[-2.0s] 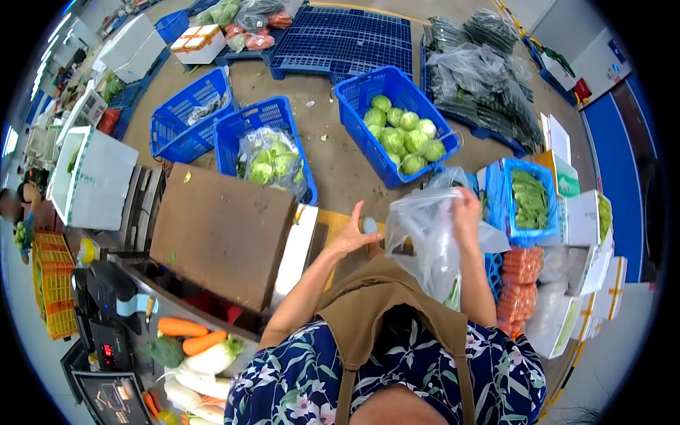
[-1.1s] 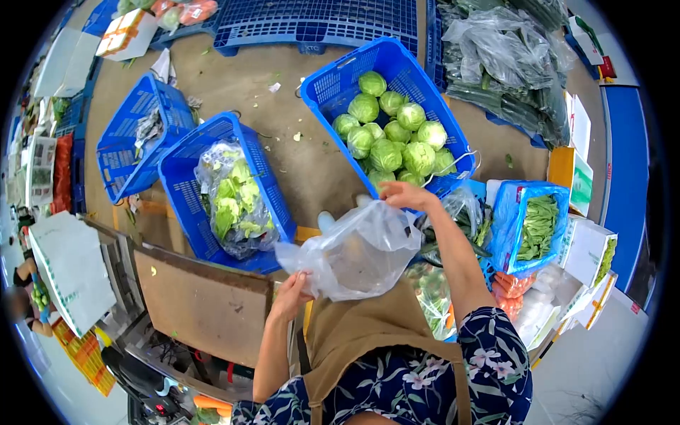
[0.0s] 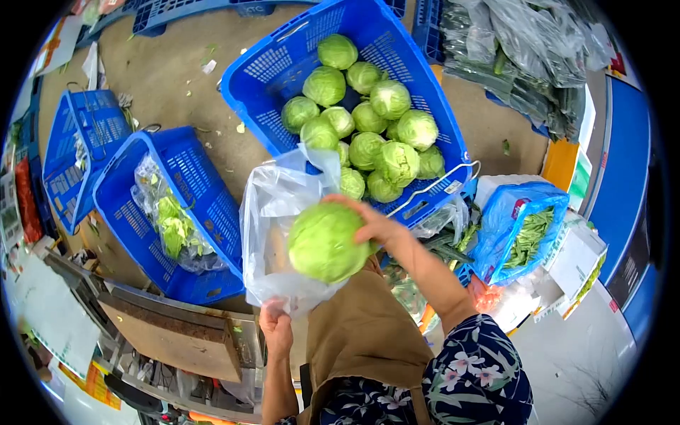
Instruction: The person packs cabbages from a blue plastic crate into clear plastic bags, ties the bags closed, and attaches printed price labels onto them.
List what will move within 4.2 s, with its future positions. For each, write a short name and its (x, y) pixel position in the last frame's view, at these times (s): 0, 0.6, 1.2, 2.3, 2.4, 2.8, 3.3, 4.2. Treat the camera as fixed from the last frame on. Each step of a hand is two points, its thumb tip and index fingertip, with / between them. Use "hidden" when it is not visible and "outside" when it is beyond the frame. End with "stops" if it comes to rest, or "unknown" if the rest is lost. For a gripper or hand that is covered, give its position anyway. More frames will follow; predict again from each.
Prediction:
clear plastic bag: (282, 218) (282, 238) (280, 232) (279, 236) (278, 235) (275, 224) (285, 234) (284, 231)
green cabbage: (319, 135) (319, 135) (319, 135) (320, 133) (319, 133) (285, 253) (288, 232) (289, 227)
left hand: (286, 314)/(283, 302) (271, 309)/(266, 287) (271, 294)/(256, 272) (279, 302)/(286, 300) (272, 301)/(283, 303) (266, 309)/(281, 319) (270, 301)/(283, 311) (269, 291)/(279, 284)
right hand: (353, 238)/(324, 199) (407, 127)/(437, 125) (403, 142)/(424, 120) (312, 135)/(330, 120) (322, 132)/(341, 120) (300, 253)/(280, 224) (336, 178)/(359, 168) (340, 173)/(352, 166)

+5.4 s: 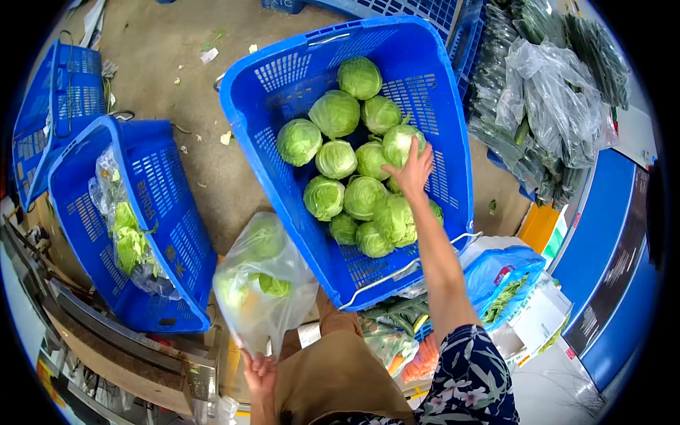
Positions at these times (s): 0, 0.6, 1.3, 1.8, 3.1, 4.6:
clear plastic bag: (263, 282) (262, 278) (266, 272) (264, 274) (253, 283) (237, 280)
green cabbage: (403, 146) (395, 149) (398, 159) (395, 160) hidden hidden
green cabbage: (299, 141) (299, 141) (299, 141) (299, 141) (299, 141) (310, 251)
left hand: (240, 354)/(249, 347) (245, 343)/(246, 330) (254, 334)/(255, 321) (248, 333)/(251, 320) (226, 359)/(235, 357) (228, 347)/(236, 341)
right hand: (387, 166)/(418, 136) (385, 163)/(397, 134) (393, 161)/(410, 133) (398, 155)/(407, 137) (284, 141)/(324, 137) (317, 256)/(310, 227)

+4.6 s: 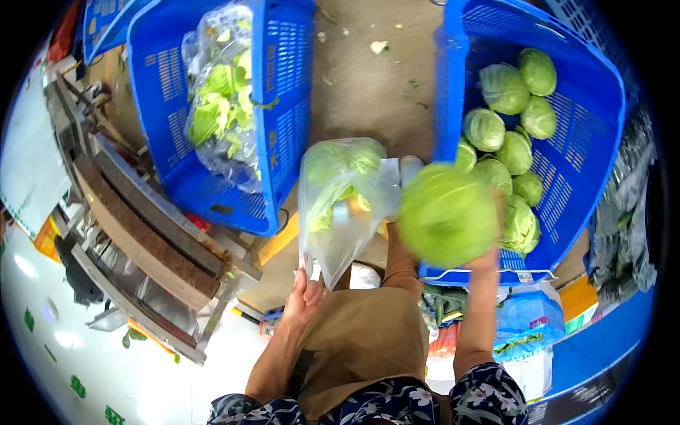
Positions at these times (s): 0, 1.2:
green cabbage: (448, 215) (353, 212)
left hand: (295, 272)/(308, 269) (303, 261)/(312, 257)
right hand: (477, 233)/(471, 195) (517, 94)/(522, 104)

